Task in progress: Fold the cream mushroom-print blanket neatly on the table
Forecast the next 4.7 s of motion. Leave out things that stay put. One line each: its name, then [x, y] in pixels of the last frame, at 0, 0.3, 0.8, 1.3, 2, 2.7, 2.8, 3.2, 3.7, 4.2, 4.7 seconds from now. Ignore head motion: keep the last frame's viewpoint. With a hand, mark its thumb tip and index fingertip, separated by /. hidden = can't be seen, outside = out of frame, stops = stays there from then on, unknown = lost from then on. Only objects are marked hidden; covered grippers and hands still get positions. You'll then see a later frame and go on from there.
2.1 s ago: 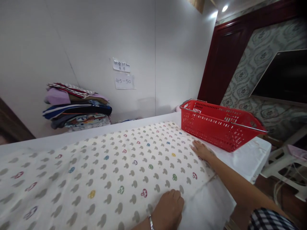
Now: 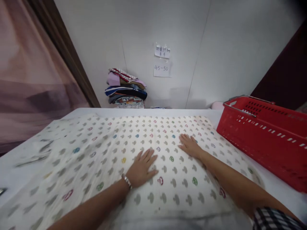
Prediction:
cream mushroom-print blanket: [141, 148] [141, 148] [141, 148] [139, 146] [138, 145] [138, 144] stops
left hand: [156, 172]/[158, 156] [155, 167]/[156, 156] [151, 218]/[154, 202] [155, 216]/[155, 213] [152, 212]/[153, 215] [153, 211]/[154, 213] [152, 213]/[153, 216] [164, 210]/[170, 211] [194, 212]/[197, 213] [200, 209]/[202, 210] [200, 208]/[202, 210]
right hand: [180, 143]/[179, 136] [178, 156]/[177, 145] [192, 201]/[186, 192] [205, 214]/[198, 210] [204, 218]/[199, 212] [207, 211]/[206, 210] [209, 213]/[208, 213] [248, 196]/[242, 188] [266, 187]/[265, 182] [273, 193]/[269, 182] [255, 206]/[246, 201]

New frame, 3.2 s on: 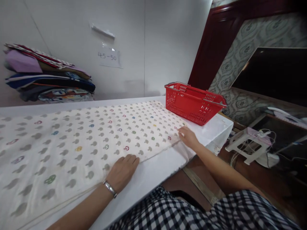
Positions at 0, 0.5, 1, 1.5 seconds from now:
left hand: [131, 163]/[136, 164] [153, 155]/[155, 156] [157, 152]/[159, 154] [156, 152]/[158, 154]
right hand: [180, 134]/[177, 132] [189, 129]/[189, 128] [192, 131]/[191, 127] [184, 138]/[181, 139]

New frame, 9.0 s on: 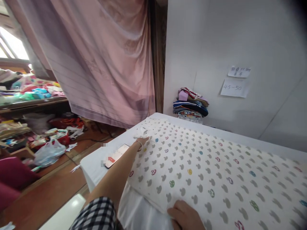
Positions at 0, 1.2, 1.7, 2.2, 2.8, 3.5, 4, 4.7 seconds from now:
left hand: [149, 137]/[146, 142] [143, 148]/[141, 152] unknown
right hand: [174, 223]/[169, 218] [163, 201]/[158, 194] [136, 166]/[143, 151] [139, 168]/[149, 152] [161, 187]/[158, 176] [207, 145]/[207, 142] [205, 138]/[207, 135] [188, 135]/[190, 131]

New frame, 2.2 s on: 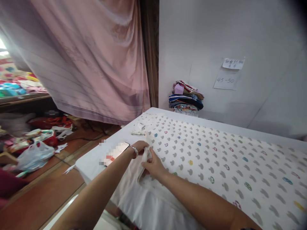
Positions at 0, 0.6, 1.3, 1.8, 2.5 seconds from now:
left hand: [148, 145]/[147, 147] [146, 142]/[145, 139] [155, 142]/[149, 136] unknown
right hand: [141, 164]/[149, 148] [164, 180]/[160, 170] [204, 137]/[204, 134] [202, 130]/[203, 127] [186, 129]/[187, 125]

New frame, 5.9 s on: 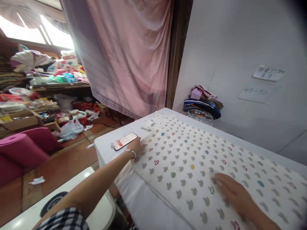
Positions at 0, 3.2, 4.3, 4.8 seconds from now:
cream mushroom-print blanket: [209, 166] outside [267, 198] [267, 198]
left hand: [145, 144]/[141, 140] outside outside outside

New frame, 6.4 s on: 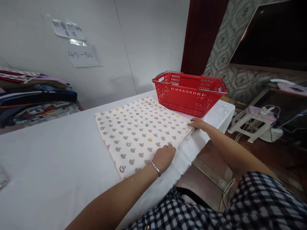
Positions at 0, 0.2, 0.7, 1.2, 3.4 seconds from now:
cream mushroom-print blanket: [143, 130] [142, 130] [148, 132] [146, 134] [66, 120]
left hand: [169, 152]/[172, 152] [167, 156]/[171, 154] [136, 186]/[144, 177] [128, 204]/[133, 183] unknown

